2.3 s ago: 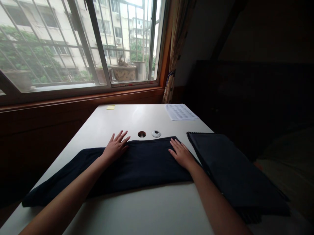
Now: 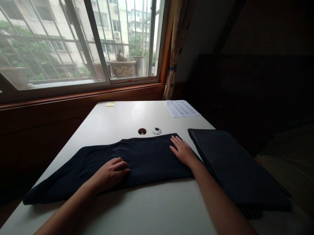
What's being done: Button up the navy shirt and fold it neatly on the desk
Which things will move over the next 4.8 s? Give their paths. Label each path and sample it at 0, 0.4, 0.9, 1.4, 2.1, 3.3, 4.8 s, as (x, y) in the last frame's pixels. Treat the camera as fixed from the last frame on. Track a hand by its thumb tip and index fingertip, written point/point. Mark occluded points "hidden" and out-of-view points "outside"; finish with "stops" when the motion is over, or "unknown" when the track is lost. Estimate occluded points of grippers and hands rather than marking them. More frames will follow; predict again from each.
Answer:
left hand: (126, 174)/(132, 172) (126, 174)/(131, 172) (127, 172)/(133, 169) (127, 173)/(132, 172) (127, 170)/(134, 168) (128, 162)/(129, 164) (129, 163)/(128, 167)

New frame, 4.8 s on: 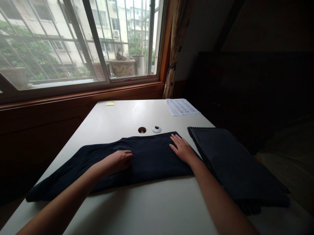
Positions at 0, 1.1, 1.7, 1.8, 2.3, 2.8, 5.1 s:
left hand: (129, 161)/(128, 165) (118, 148)/(120, 139) (148, 150)/(150, 140) (151, 150)/(152, 140) (128, 145)/(130, 136) (89, 148)/(92, 139) (54, 174)/(53, 172)

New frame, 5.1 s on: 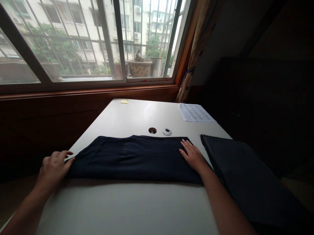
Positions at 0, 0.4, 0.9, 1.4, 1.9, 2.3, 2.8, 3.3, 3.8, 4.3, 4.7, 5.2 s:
left hand: (73, 157)/(72, 155) (124, 169)/(129, 157) (108, 145)/(110, 137) (100, 138)/(102, 138) (114, 144)/(119, 140) (127, 174)/(136, 163) (123, 176)/(131, 163) (123, 161)/(126, 148) (144, 157)/(146, 146) (144, 149)/(145, 138) unknown

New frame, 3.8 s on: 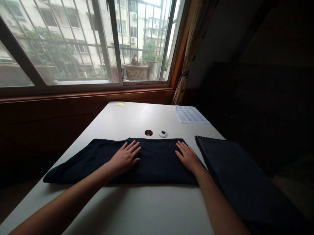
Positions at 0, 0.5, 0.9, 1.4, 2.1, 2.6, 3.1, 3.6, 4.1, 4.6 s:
left hand: (140, 160)/(142, 148) (140, 152)/(141, 140) unknown

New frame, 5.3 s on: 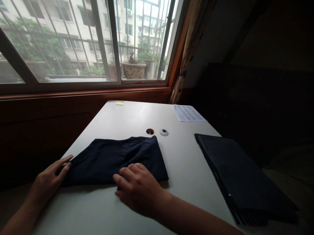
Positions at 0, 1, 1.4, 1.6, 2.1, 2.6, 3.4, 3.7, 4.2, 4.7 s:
navy shirt: (120, 161) (144, 175) (146, 177) (146, 176) (145, 176) (146, 176) (144, 176) (139, 178) (133, 181) (134, 182)
left hand: (70, 166)/(72, 157) (112, 179)/(118, 175) (154, 151)/(153, 151) (157, 148)/(155, 147) (151, 144)/(151, 144) (157, 146)/(153, 146) (140, 142)/(138, 139) (127, 147)/(126, 144) (114, 157)/(115, 154) (141, 167)/(146, 154)
right hand: (116, 197)/(116, 179) (197, 169)/(187, 163) (182, 186)/(176, 184) (181, 186)/(177, 187) (183, 190)/(178, 191) (178, 188)/(174, 187) (148, 209)/(144, 206) (123, 223)/(126, 224) outside (154, 171)/(152, 156)

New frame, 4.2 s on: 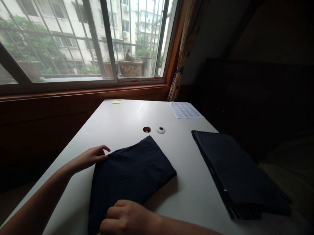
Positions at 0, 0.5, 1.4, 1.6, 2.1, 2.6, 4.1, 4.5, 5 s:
navy shirt: (129, 179) (129, 180) (129, 180) (132, 174) (136, 168) (150, 157) stops
left hand: (109, 156)/(110, 153) (136, 165)/(141, 152) (119, 173)/(125, 157) (132, 213)/(143, 182) (126, 196)/(146, 183) (132, 185)/(138, 165) (112, 169)/(115, 156) (111, 167)/(115, 157) (118, 171)/(118, 156)
right hand: outside (150, 169)/(148, 154) (171, 167)/(168, 155) (166, 161)/(165, 152) (169, 159)/(167, 151) (175, 157)/(174, 149) (133, 179)/(130, 161) (119, 182)/(122, 161) (153, 161)/(151, 150)

